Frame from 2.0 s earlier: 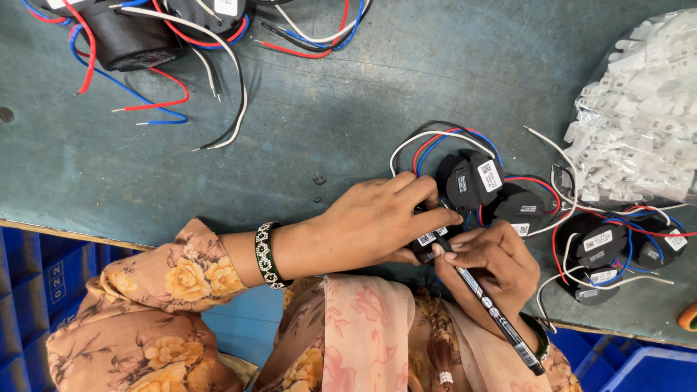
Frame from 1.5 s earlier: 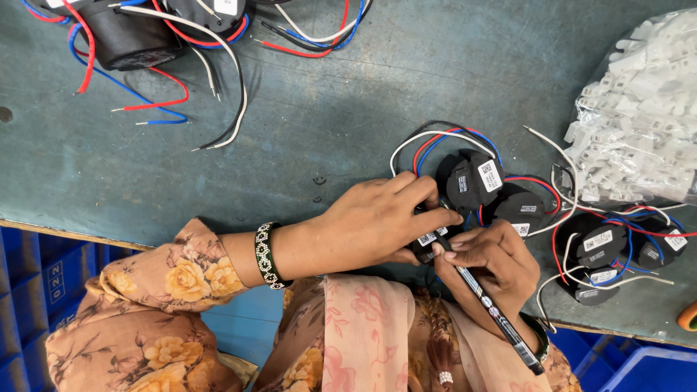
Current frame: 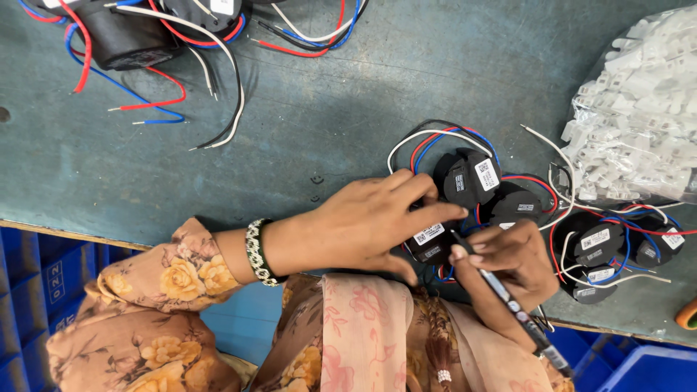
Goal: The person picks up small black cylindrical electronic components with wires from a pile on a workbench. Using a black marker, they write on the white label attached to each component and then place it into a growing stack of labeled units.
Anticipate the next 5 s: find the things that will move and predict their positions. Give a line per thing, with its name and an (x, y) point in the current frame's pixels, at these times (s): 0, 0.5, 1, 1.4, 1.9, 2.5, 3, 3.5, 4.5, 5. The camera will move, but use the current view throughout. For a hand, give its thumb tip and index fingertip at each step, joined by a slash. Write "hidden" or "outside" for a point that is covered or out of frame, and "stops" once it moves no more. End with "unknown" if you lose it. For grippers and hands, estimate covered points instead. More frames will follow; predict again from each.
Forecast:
black marker pen: (512, 304) (542, 261) (541, 256) (530, 247) (524, 239) stops
black round wired component: (469, 179) (471, 181) (460, 178) (466, 177) (467, 172) (466, 170) (467, 168) stops
left hand: (416, 272)/(456, 212) (436, 195)/(500, 152) (455, 219)/(464, 139) (453, 209)/(476, 148) stops
right hand: (454, 248)/(475, 261) (486, 198)/(506, 212) (484, 193)/(506, 206) (468, 186)/(490, 193) (462, 188)/(483, 188) (460, 186)/(481, 186) (463, 187)/(484, 188) (463, 185)/(484, 185) (464, 186)/(486, 188) (466, 184)/(490, 187)

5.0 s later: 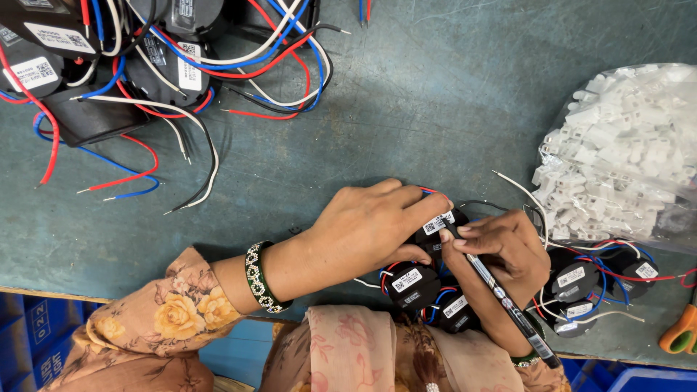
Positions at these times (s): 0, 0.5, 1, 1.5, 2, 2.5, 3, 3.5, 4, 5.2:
black marker pen: (501, 293) (502, 297) (503, 292) (510, 301) (589, 354) (524, 331) (544, 331) (554, 342) (544, 319) (519, 309)
black round wired component: (440, 232) (441, 232) (441, 233) (442, 235) (406, 134) stops
black round wired component: (498, 266) (498, 266) (498, 266) (498, 266) (498, 266) (478, 258) (477, 242) (502, 260) (498, 254) (500, 241)
right hand: (443, 237)/(464, 243) (443, 239)/(462, 245) (446, 235)/(466, 242) (454, 244)/(475, 252) (544, 281)/(560, 306) (474, 270)/(494, 286) (499, 267)/(516, 286) (515, 271)/(534, 293) (486, 255)/(509, 273) (469, 253)/(492, 259)

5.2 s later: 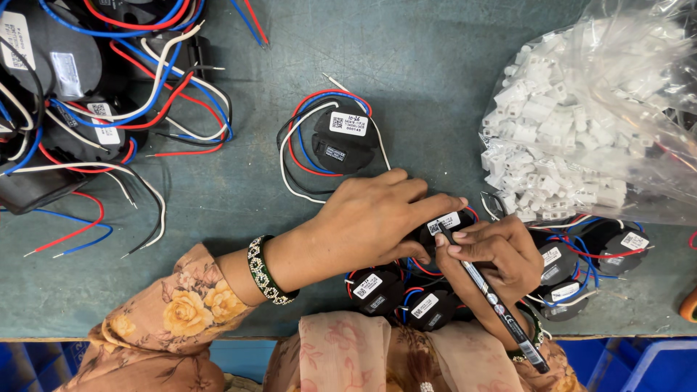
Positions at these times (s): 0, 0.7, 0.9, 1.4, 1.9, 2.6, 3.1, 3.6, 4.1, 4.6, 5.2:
black marker pen: (492, 297) (494, 298) (496, 297) (498, 298) (496, 296) (505, 297) (503, 299) (533, 329) (551, 378) (493, 356) (492, 348)
black round wired component: (445, 232) (445, 233) (444, 233) (444, 233) (444, 233) (445, 235) (444, 235) (438, 220) (417, 184) stops
black round wired component: (430, 308) (430, 308) (430, 308) (430, 308) (430, 308) (430, 308) (430, 308) (430, 308) (445, 308) (452, 282) hidden
left hand: (418, 261)/(461, 201) (419, 265)/(461, 201) (420, 265)/(461, 201) (421, 266)/(461, 201) (421, 266)/(461, 201) (422, 268)/(462, 202) (421, 268)/(461, 202) (418, 253)/(455, 185) (417, 326)/(453, 292) (434, 291)/(453, 275) (434, 285)/(453, 266)
right hand: (437, 245)/(458, 249) (439, 243)/(460, 250) (440, 245)/(461, 250) (444, 243)/(469, 254) (442, 243)/(464, 249) (447, 240)/(471, 253) (446, 244)/(468, 252) (478, 263)/(507, 283) (502, 302)/(522, 323) (444, 286)/(460, 299) (441, 275)/(457, 289)

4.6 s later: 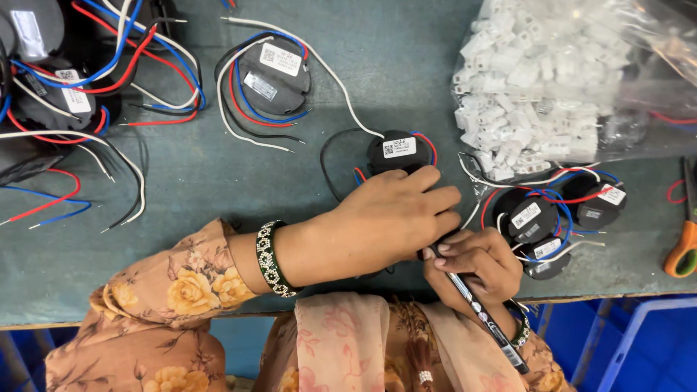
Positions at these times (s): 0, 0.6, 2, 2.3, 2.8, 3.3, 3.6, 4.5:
black marker pen: (479, 309) (478, 301) (482, 299) (481, 299) (489, 295) stops
right hand: (429, 248)/(444, 258) (426, 239)/(441, 250) (428, 242)/(443, 249) (428, 240)/(444, 247) (434, 245)/(451, 251) (426, 237)/(442, 242) (426, 236)/(442, 240) (432, 243)/(448, 248)

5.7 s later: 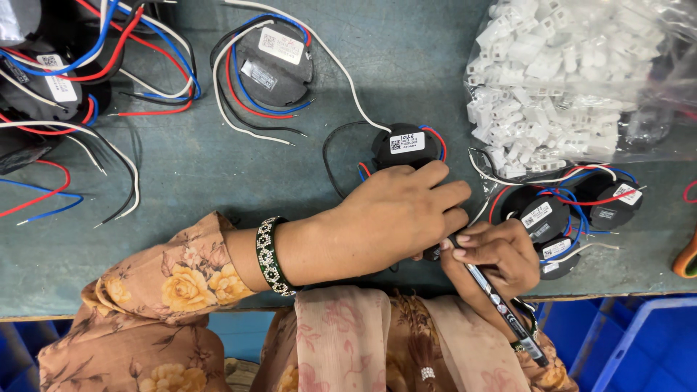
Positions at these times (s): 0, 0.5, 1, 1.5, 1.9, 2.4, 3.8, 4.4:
black marker pen: (498, 302) (493, 300) (493, 300) (497, 300) (500, 301) (505, 306) (616, 346) (574, 307)
black round wired component: (433, 249) (432, 249) (431, 249) (432, 249) (434, 248) (437, 241) (463, 226) (433, 216)
left hand: (422, 252)/(444, 225) (424, 251)/(442, 226) (423, 251)/(442, 227) (422, 252)/(442, 226) (420, 253)/(443, 227) (411, 256)/(444, 231) (497, 309)/(518, 291) (408, 215)/(429, 203)
right hand: (445, 250)/(461, 255) (438, 246)/(458, 250) (437, 246)/(456, 249) (442, 248)/(459, 255) (444, 245)/(465, 257) (449, 248)/(474, 264) (577, 341)/(565, 316) (543, 309)/(536, 291)

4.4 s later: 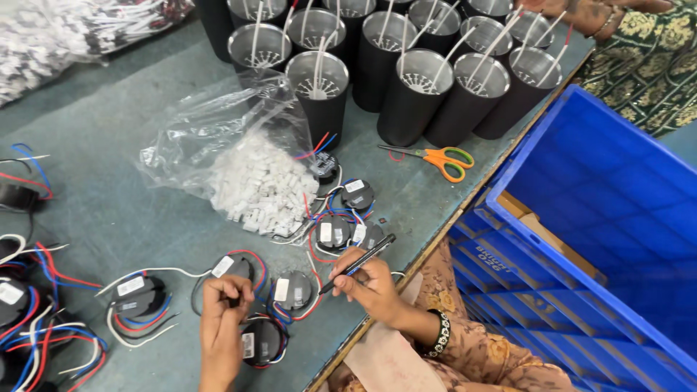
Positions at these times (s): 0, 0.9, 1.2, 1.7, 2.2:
black marker pen: (358, 262) (338, 267) (317, 263) (285, 254) (261, 274)
left hand: (241, 305)/(237, 290) (255, 310)/(230, 273) (263, 310)/(237, 277) (260, 302)/(238, 270) (249, 296)/(217, 273)
right hand: (339, 279)/(337, 274) (313, 280)/(316, 266) (293, 281)/(296, 267) (265, 282)/(264, 271) (244, 297)/(243, 281)

